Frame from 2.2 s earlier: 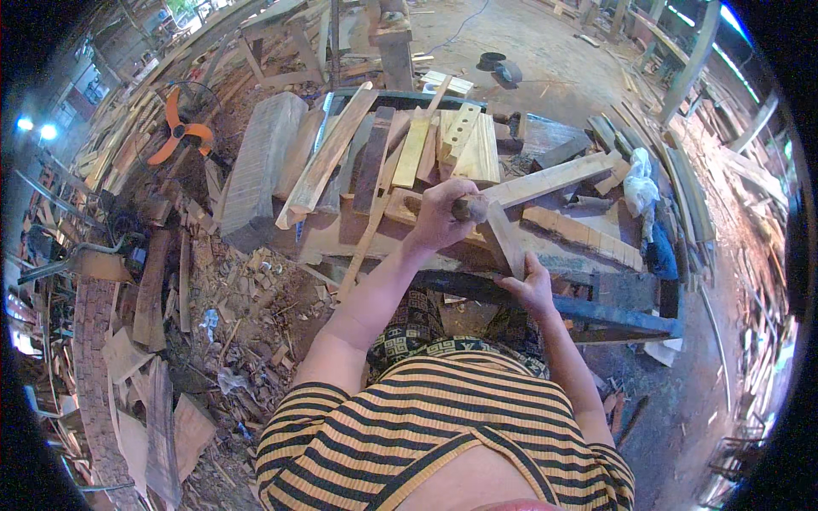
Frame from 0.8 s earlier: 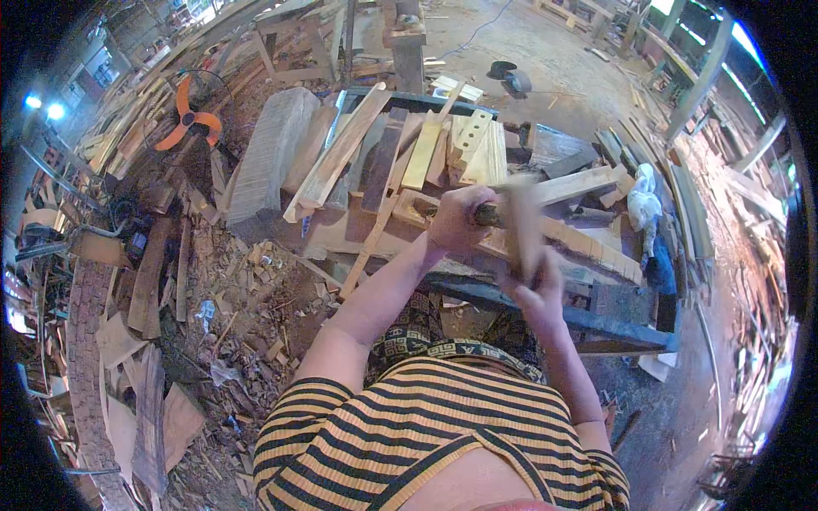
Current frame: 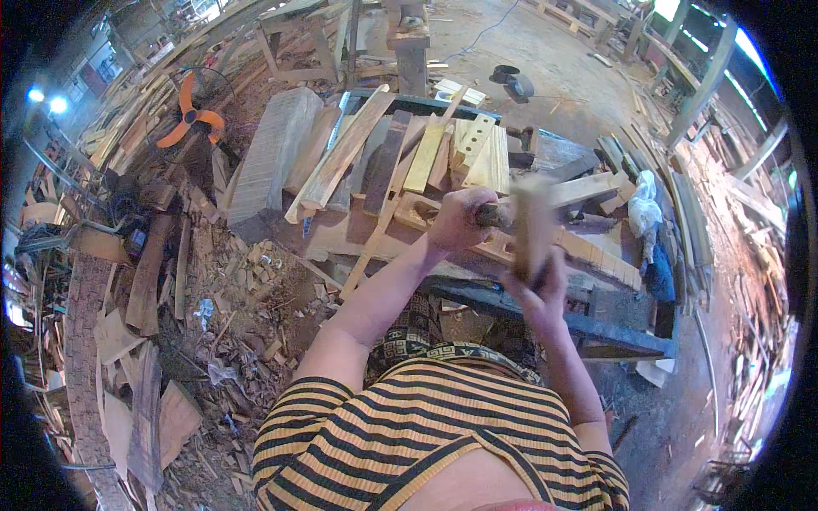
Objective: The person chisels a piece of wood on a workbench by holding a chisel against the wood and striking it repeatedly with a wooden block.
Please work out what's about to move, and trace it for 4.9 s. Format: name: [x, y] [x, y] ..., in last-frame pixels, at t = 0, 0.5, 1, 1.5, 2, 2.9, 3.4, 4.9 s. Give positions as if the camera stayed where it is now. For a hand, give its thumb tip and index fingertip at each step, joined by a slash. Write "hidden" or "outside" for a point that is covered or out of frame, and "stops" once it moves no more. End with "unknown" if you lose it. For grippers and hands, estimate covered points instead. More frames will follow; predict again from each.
wood-handled chisel: [493, 216] [480, 217] [490, 214] [489, 214] [477, 218] [417, 175] [401, 162] [484, 210]
brown wooden mallet block: [533, 230] [513, 231] [548, 229] [543, 233] [509, 230] [515, 246] [514, 247] [562, 223]
left hand: [497, 223]/[497, 207] [496, 224]/[496, 205] [495, 222]/[498, 203] [493, 219]/[493, 203] [495, 227]/[497, 209] [449, 175]/[445, 178] [429, 155]/[426, 164] [488, 218]/[490, 198]
right hand: [507, 278]/[528, 251] [506, 282]/[524, 252] [513, 278]/[534, 247] [519, 273]/[545, 247] [503, 280]/[522, 252] [503, 283]/[524, 272] [503, 284]/[526, 272] [522, 271]/[542, 246]

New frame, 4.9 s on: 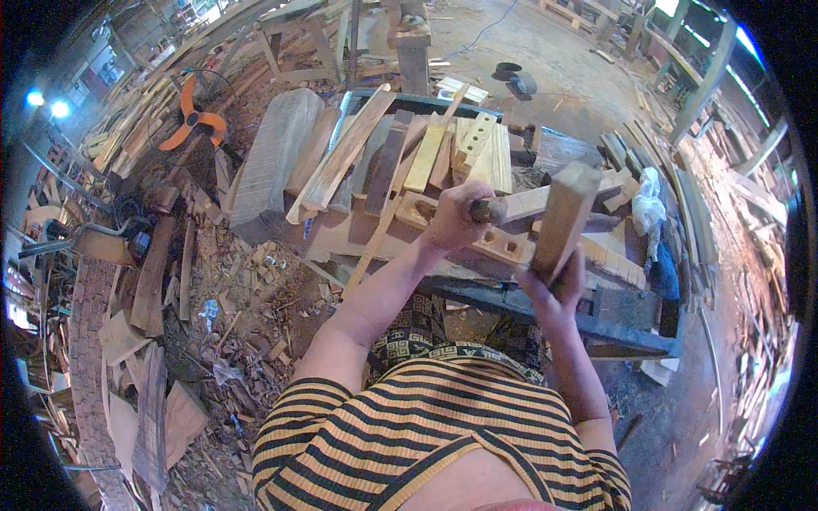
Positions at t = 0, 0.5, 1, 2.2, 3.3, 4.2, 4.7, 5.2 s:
wood-handled chisel: [486, 210] [478, 213] [475, 216] [461, 194] [478, 206] [483, 212] [464, 218] [474, 212]
brown wooden mallet block: [564, 222] [511, 226] [507, 226] [522, 242] [559, 224] [537, 226] [494, 231] [517, 220]
left hand: [490, 217]/[491, 197] [494, 216]/[494, 201] [491, 223]/[490, 206] [476, 192]/[467, 186] [486, 210]/[482, 194] [489, 216]/[489, 195] [492, 218]/[489, 202] [485, 213]/[485, 201]
right hand: [523, 271]/[544, 246] [507, 272]/[528, 243] [501, 277]/[519, 250] [514, 279]/[528, 265] [522, 271]/[548, 248] [515, 267]/[539, 247] [489, 281]/[512, 248] [504, 273]/[524, 242]

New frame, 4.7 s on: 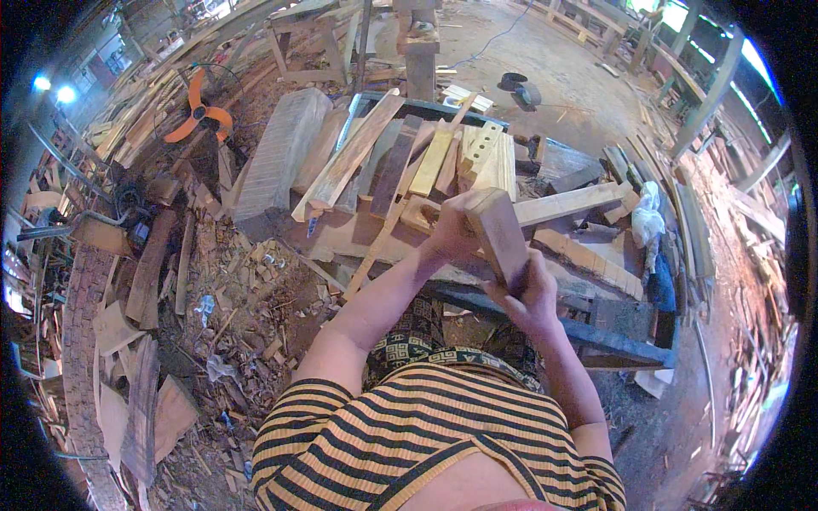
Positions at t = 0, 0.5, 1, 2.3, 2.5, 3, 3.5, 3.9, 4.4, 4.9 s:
wood-handled chisel: [469, 224] [479, 218] [487, 217] [456, 181] [489, 208] [504, 228] [493, 230] [489, 235] [494, 231] [503, 232]
brown wooden mallet block: [498, 238] [521, 227] [567, 230] [530, 238] [594, 225] [570, 248] [521, 242] [515, 243] [529, 240] [574, 240]
left hand: [496, 225]/[495, 209] [490, 219]/[490, 208] [493, 220]/[494, 203] [478, 186]/[473, 181] [494, 216]/[497, 202] [504, 230]/[503, 216] stops
right hand: [491, 287]/[516, 255] [507, 279]/[527, 249] [516, 278]/[541, 249] [518, 274]/[529, 261] [541, 267]/[561, 246] [525, 280]/[551, 255] [502, 287]/[523, 260] [501, 291]/[522, 258] [511, 292]/[534, 262] [530, 287]/[551, 258]

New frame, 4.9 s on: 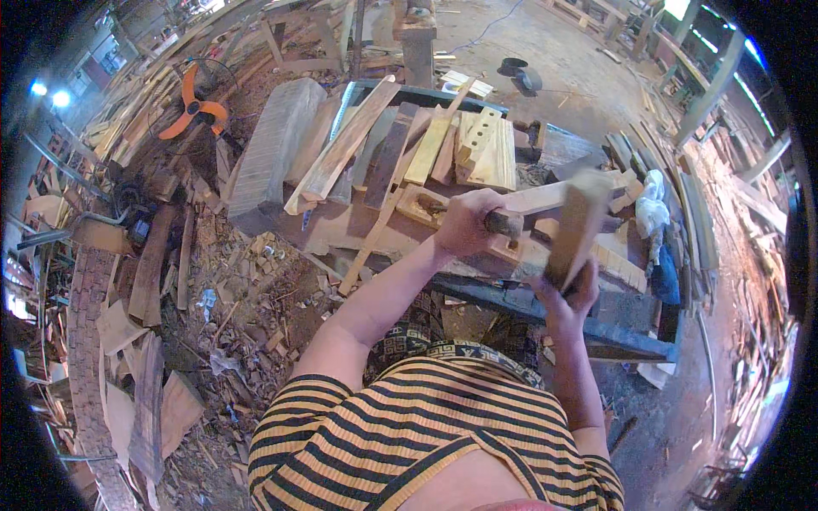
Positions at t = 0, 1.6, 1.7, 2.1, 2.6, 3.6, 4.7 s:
wood-handled chisel: [502, 222] [480, 195] [489, 204] [494, 211] [496, 211] [485, 208] [479, 212]
brown wooden mallet block: [576, 233] [542, 226] [572, 229] [586, 229] [542, 228] [527, 227] [512, 233]
left hand: [505, 226]/[507, 206] [484, 193]/[482, 185] [499, 206]/[495, 190] [499, 214]/[498, 197] stops
right hand: [530, 281]/[552, 251] [525, 273]/[543, 257] [524, 268]/[548, 245] [522, 275]/[551, 247] [521, 267]/[545, 248] [505, 278]/[525, 252] [499, 279]/[517, 253]

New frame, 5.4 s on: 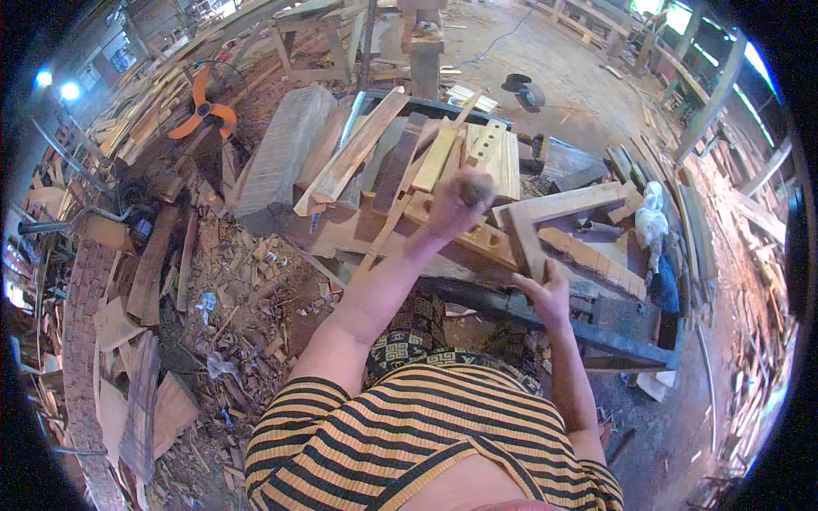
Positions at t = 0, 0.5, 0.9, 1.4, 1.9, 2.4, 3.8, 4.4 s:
wood-handled chisel: [474, 190] [485, 204] [488, 205] [495, 210] [496, 210] hidden [446, 177] [485, 205]
brown wooden mallet block: [524, 241] [527, 226] [530, 224] [577, 231] [546, 234] [510, 239] [519, 242] [584, 229]
left hand: [487, 194]/[482, 189] [500, 210]/[496, 199] [496, 213]/[496, 200] [498, 218]/[504, 195] [502, 217]/[500, 199] [501, 218]/[502, 203] [470, 181]/[466, 178] [495, 212]/[497, 196]
right hand: [514, 278]/[536, 255] [509, 280]/[534, 251] [513, 279]/[535, 250] [527, 273]/[551, 252] [508, 279]/[538, 247] [499, 287]/[515, 253] [510, 282]/[531, 261] [525, 276]/[554, 248]

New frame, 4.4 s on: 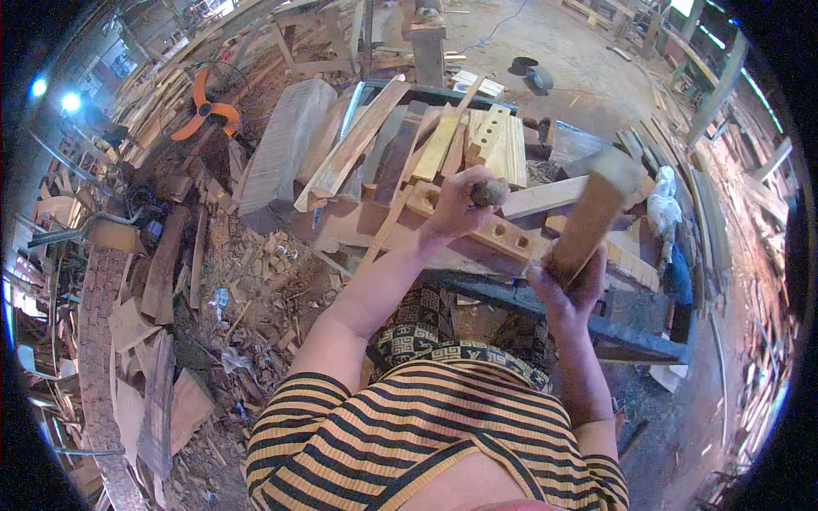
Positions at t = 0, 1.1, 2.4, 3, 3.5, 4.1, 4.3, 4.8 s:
wood-handled chisel: [488, 194] [479, 191] [411, 162] [435, 160] [474, 205] [492, 203] [472, 208] [485, 203]
brown wooden mallet block: [592, 220] [524, 214] [524, 238] [528, 241] [517, 216] [609, 230] [511, 223] [543, 213]
left hand: [499, 202]/[500, 185] [495, 203]/[489, 188] [439, 154]/[438, 156] [465, 154]/[457, 156] [504, 209]/[500, 195] [500, 212]/[506, 192] [492, 205]/[498, 191] [497, 213]/[497, 196]
right hand: [529, 271]/[559, 240] [509, 270]/[531, 242] [514, 279]/[538, 262] [516, 276]/[537, 267] [515, 278]/[536, 244] [541, 280]/[572, 250] [504, 278]/[528, 248] [523, 279]/[552, 243]

